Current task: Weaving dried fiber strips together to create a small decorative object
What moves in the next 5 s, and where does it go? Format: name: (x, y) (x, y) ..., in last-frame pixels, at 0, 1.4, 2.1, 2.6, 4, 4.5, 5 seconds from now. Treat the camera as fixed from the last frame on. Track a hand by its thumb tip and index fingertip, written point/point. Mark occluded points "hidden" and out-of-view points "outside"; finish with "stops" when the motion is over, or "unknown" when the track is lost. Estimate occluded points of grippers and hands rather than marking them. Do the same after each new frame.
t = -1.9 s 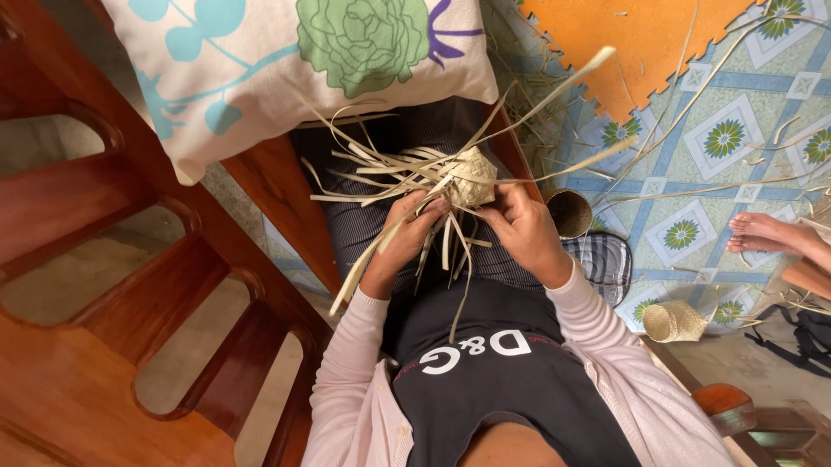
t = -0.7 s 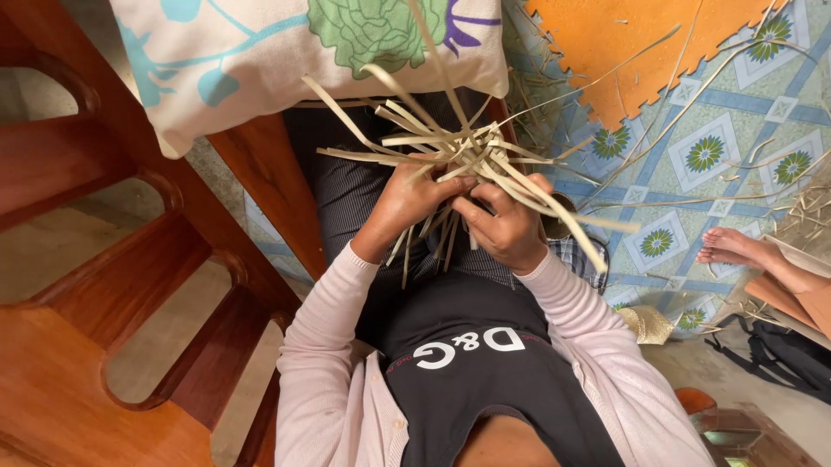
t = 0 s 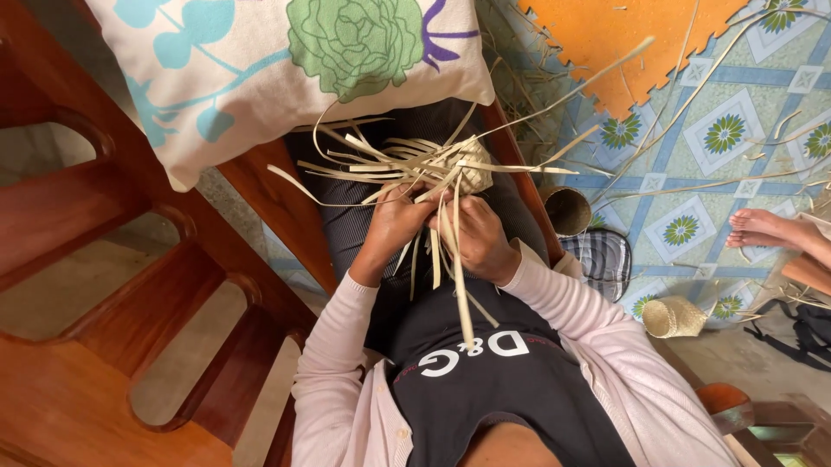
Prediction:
small woven fiber basket with loose strips: (464, 169) (452, 171) (457, 171) (435, 173) (444, 176) (457, 175) (456, 184)
left hand: (457, 193)/(448, 189) (435, 190)/(428, 199) (444, 185)/(441, 184) (438, 187)/(442, 185) (441, 176)/(448, 176) (450, 184)/(452, 175) (454, 190)/(454, 188)
right hand: (435, 222)/(433, 222) (488, 140)/(489, 123) (469, 179)/(470, 163) (434, 186)/(439, 176) (454, 202)/(453, 194) (454, 175)/(455, 170) (468, 210)/(461, 204)

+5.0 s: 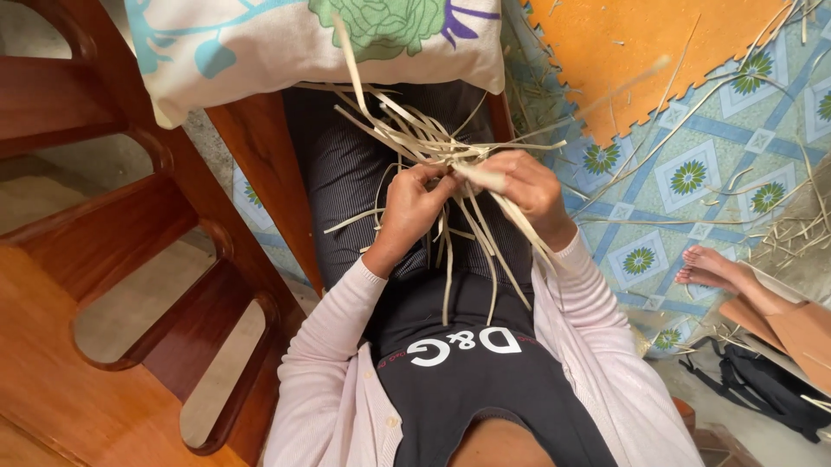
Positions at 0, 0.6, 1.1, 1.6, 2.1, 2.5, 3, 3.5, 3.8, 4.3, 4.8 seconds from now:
left hand: (461, 171)/(459, 170) (470, 162)/(466, 163) (463, 169)/(461, 171) (438, 177)/(444, 174) (447, 174)/(439, 173) (440, 169)/(443, 173) (450, 180)/(450, 174) (450, 171)/(455, 169) (454, 175)/(455, 166) stops
right hand: (479, 186)/(471, 181) (484, 175)/(479, 171) (470, 185)/(479, 199) (469, 175)/(460, 162) (463, 178)/(445, 162) (469, 188)/(463, 169) (448, 172)/(454, 161) (456, 196)/(449, 186) (453, 168)/(455, 156) (468, 185)/(461, 187) (463, 176)/(463, 167)

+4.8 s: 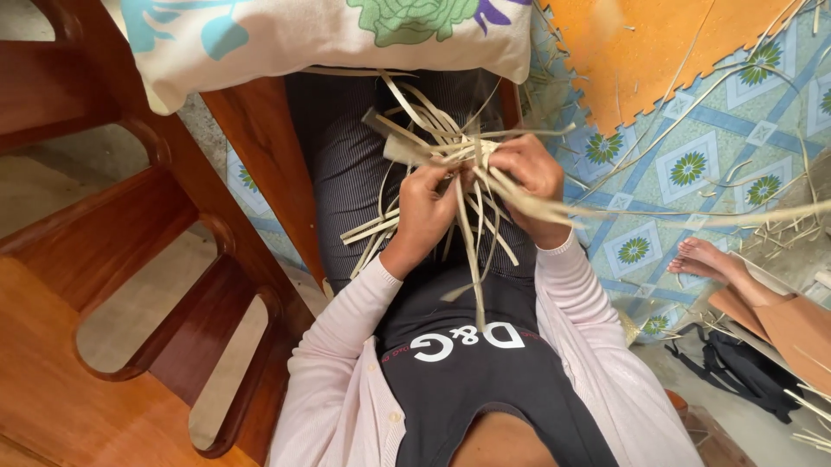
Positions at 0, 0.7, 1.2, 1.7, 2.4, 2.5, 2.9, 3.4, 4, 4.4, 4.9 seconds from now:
left hand: (473, 174)/(471, 165) (474, 179)/(471, 179) (472, 173)/(466, 170) (481, 173)/(467, 176) (456, 157)/(464, 183) (474, 188)/(472, 180) (411, 188)/(415, 180) (451, 177)/(447, 178) (455, 185)/(457, 177) (452, 176)/(462, 173) (456, 184)/(459, 174)
right hand: (480, 175)/(479, 164) (495, 170)/(482, 169) (490, 184)/(483, 184) (541, 192)/(568, 175) (469, 193)/(464, 168) (471, 192)/(464, 169) (472, 190)/(458, 163) (499, 183)/(491, 154) (462, 168)/(462, 168) (464, 199)/(461, 192) (466, 209)/(458, 203)

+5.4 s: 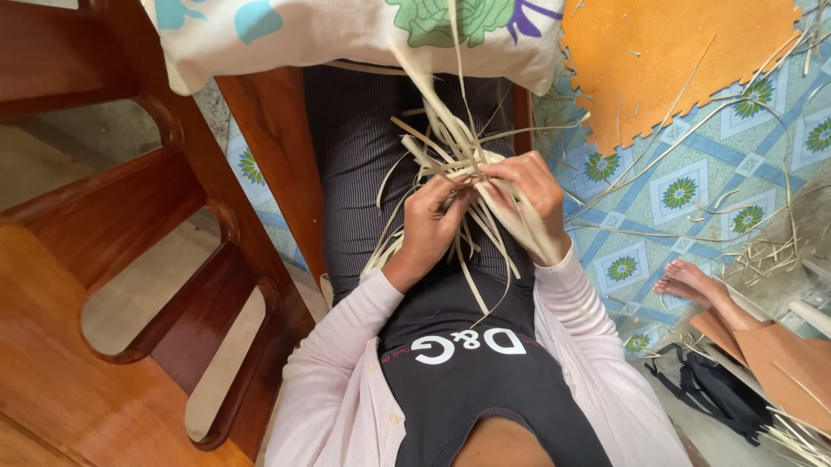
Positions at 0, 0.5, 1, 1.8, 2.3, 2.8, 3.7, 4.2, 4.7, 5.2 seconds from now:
left hand: (475, 187)/(478, 177) (482, 183)/(482, 180) (487, 180)/(481, 181) (485, 185)/(481, 191) (488, 185)/(483, 183) (482, 192)/(490, 179) (500, 169)/(493, 184) (464, 189)/(469, 182) (498, 170)/(495, 190) (487, 181)/(490, 180)
right hand: (482, 181)/(477, 174) (498, 196)/(487, 191) (491, 207)/(490, 202) (503, 197)/(494, 193) (503, 167)/(490, 169) (500, 172)/(501, 171) (492, 187)/(494, 184) (492, 186)/(510, 168) (489, 186)/(500, 169) (504, 184)/(494, 163)

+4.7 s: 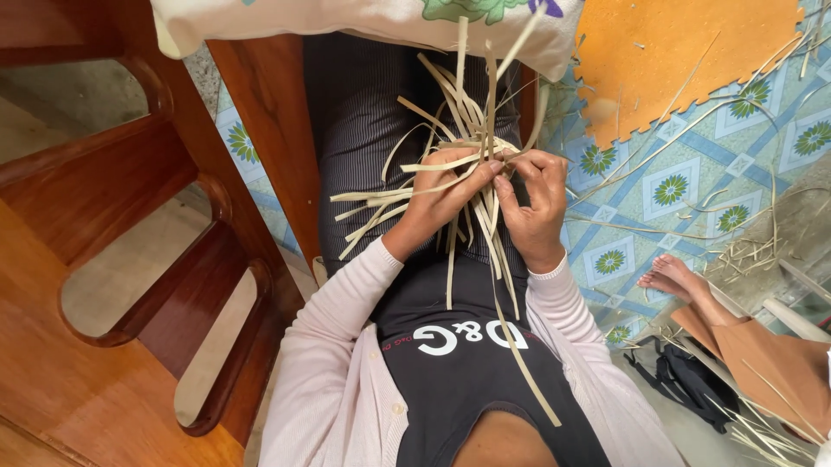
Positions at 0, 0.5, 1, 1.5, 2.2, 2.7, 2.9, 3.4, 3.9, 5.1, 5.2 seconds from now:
small woven fiber basket with loose strips: (493, 154) (494, 157) (491, 159) (481, 160) (482, 159) (477, 160) (479, 160) (483, 161) (490, 163) (491, 191) (490, 195)
left hand: (511, 158)/(506, 179) (496, 169)/(498, 168) (491, 158)/(481, 187) (451, 175)/(457, 175) (474, 173)/(470, 169) (475, 171)/(473, 167) (476, 173)/(479, 171) (483, 175)/(484, 168) (488, 166)/(483, 156) (497, 203)/(492, 196) (494, 213)/(490, 203)
right hand: (497, 174)/(509, 157) (512, 172)/(504, 150) (495, 172)/(494, 164) (493, 185)/(478, 168) (491, 187)/(479, 168) (474, 157)/(480, 157) (470, 157)/(485, 157) (482, 167)/(479, 166) (493, 185)/(489, 184) (509, 191)/(506, 182) (506, 193)/(500, 188)

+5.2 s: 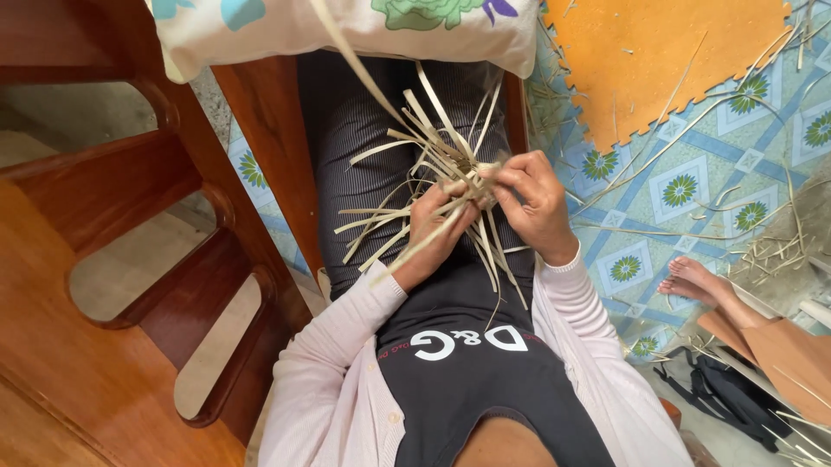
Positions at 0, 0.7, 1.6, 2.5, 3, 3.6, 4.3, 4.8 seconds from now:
small woven fiber basket with loose strips: (476, 183) (476, 204) (500, 219) (483, 219) (486, 224) (480, 214) (489, 228) (487, 226)
left hand: (481, 199)/(477, 190) (487, 227)/(489, 217) (498, 238)/(502, 231) (490, 232)/(491, 225) (491, 220)/(489, 219) (425, 215)/(437, 216) (486, 232)/(476, 221) (477, 224)/(482, 212)
right hand: (492, 180)/(485, 175) (478, 217)/(480, 206) (517, 206)/(517, 202) (496, 230)/(492, 218) (495, 238)/(496, 228) (488, 233)/(483, 222) (487, 249)/(484, 252) (481, 263)/(481, 257)

